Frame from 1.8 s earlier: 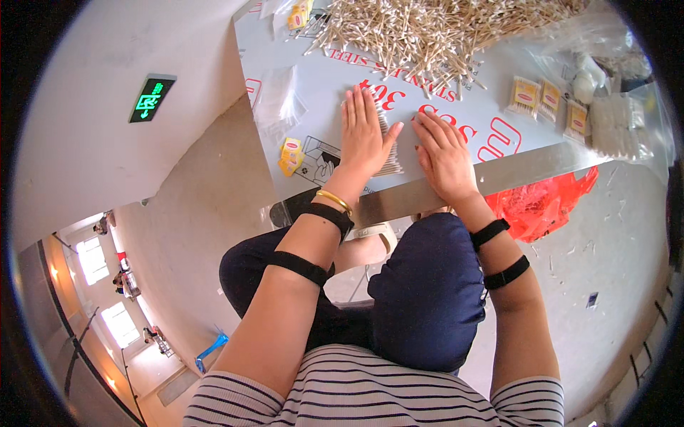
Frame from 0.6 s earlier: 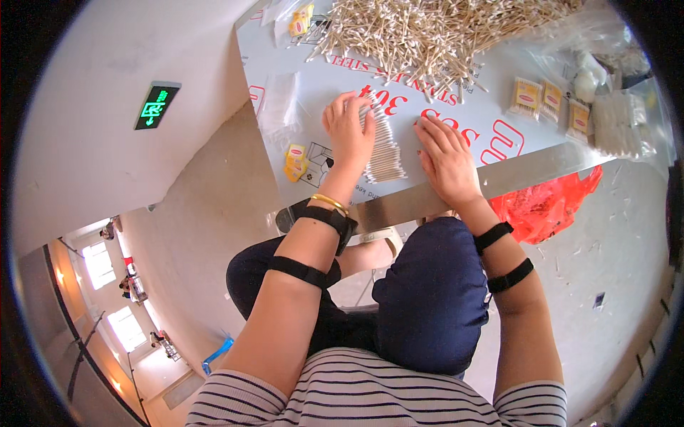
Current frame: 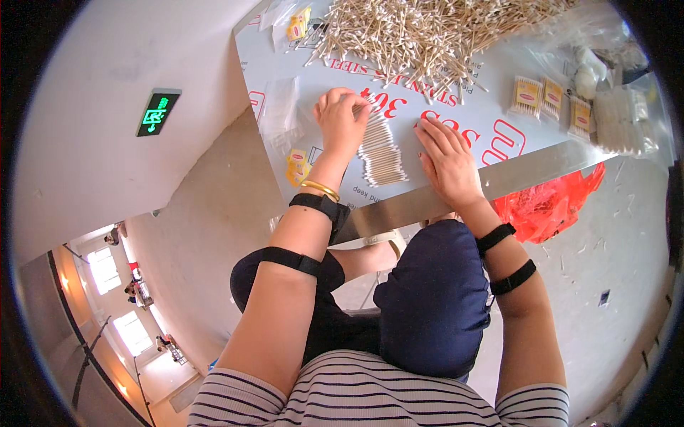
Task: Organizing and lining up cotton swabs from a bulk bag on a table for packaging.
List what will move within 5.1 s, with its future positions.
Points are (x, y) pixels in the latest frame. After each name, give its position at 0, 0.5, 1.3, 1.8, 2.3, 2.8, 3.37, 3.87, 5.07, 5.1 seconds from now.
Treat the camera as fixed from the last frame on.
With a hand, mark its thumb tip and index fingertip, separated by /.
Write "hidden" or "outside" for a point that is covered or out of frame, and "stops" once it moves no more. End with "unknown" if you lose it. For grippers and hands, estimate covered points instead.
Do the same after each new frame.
left hand: (367, 109)/(365, 107) (361, 105)/(356, 95) (361, 109)/(360, 104) (363, 116)/(357, 100) (389, 133)/(362, 103) (388, 136)/(357, 106) (196, 143)/(201, 114) (225, 93)/(249, 73) (237, 78)/(253, 65) (237, 77)/(253, 64)

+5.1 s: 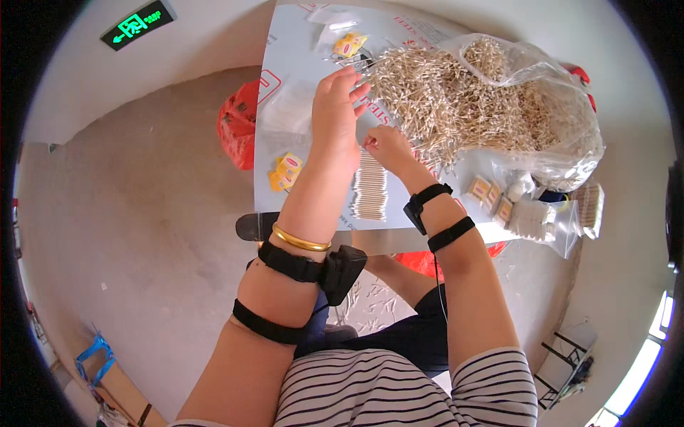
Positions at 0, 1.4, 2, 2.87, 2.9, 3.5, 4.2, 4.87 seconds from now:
right hand: (371, 146)/(370, 143) (384, 127)/(381, 125) (403, 141)/(398, 133) (402, 140)/(402, 139) (401, 140)/(402, 139) (379, 135)/(380, 134) (392, 133)/(387, 132) (411, 131)/(404, 126)

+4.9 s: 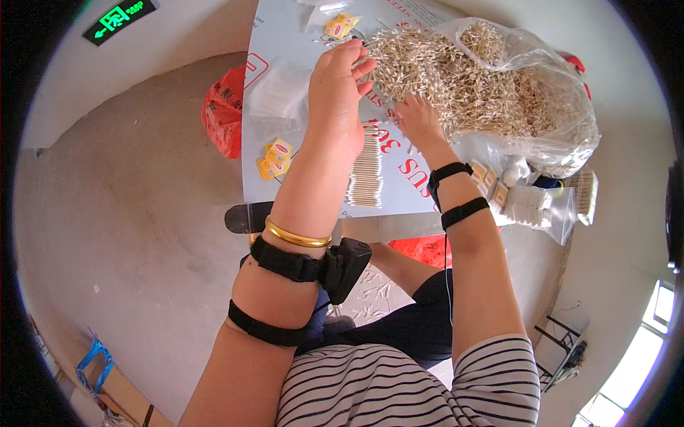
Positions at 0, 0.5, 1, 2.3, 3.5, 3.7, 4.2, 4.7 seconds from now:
right hand: (402, 115)/(395, 109) (367, 110)/(366, 109) (374, 108)/(371, 107) (369, 111)/(365, 106) (402, 112)/(396, 109) (402, 124)/(398, 123) (369, 107)/(370, 109) (419, 130)/(411, 126)

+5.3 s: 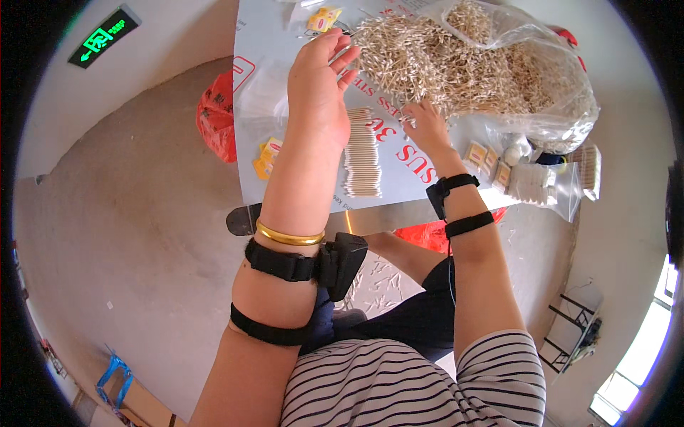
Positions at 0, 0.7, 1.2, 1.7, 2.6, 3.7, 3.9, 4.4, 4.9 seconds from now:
right hand: (406, 123)/(406, 114) (413, 111)/(414, 107) (366, 91)/(366, 88) (353, 96)/(356, 93) (349, 103)/(360, 98) (373, 98)/(372, 94) (374, 100)/(375, 96) (374, 98)/(372, 94) (361, 101)/(357, 91)

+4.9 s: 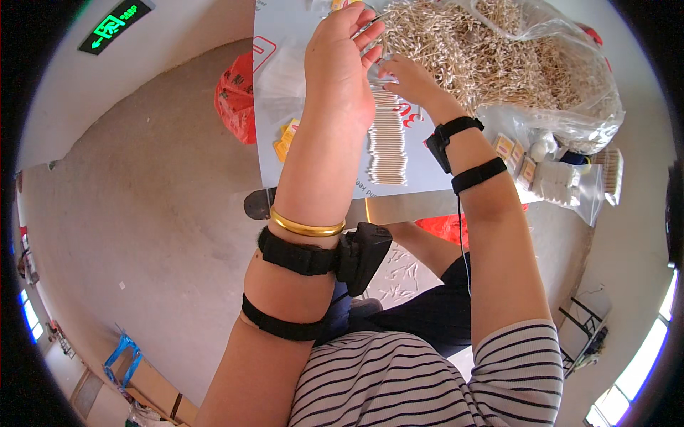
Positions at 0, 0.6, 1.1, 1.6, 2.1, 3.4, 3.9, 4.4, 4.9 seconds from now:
wooden cotton swab: hidden hidden hidden hidden (425, 93) (439, 172) (386, 190) (382, 191) (389, 187)
left hand: (348, 5)/(364, 8) (347, 3)/(362, 7) (349, 4)/(364, 8) (347, 4)/(363, 7) (348, 2)/(365, 6) (338, 6)/(347, 3) (316, 10)/(334, 4) (320, 4)/outside (336, 7)/(344, 3)
right hand: (387, 85)/(382, 74) (382, 86)/(378, 77) (406, 78)/(397, 77) (404, 84)/(393, 79) (422, 91)/(421, 89) (440, 181)/(444, 179) (398, 190)/(400, 189) (393, 192)/(394, 186) (438, 150)/(441, 144)

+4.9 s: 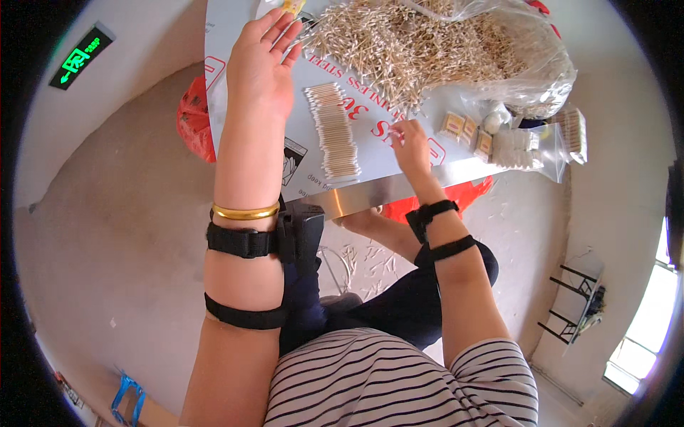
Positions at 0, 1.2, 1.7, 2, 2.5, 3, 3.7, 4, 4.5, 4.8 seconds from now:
wooden cotton swab: hidden (401, 131) (404, 136) (404, 143) (483, 186) (473, 186) (482, 262) hidden hidden hidden
right hand: (390, 137)/(391, 131) (401, 136)/(402, 135) (408, 137)/(407, 136) (407, 139)/(409, 139) (478, 183)/(491, 180) (472, 187)/(477, 184) (483, 267)/(486, 261) (450, 265)/(453, 254) (403, 224)/(405, 220) (410, 210)/(404, 213)

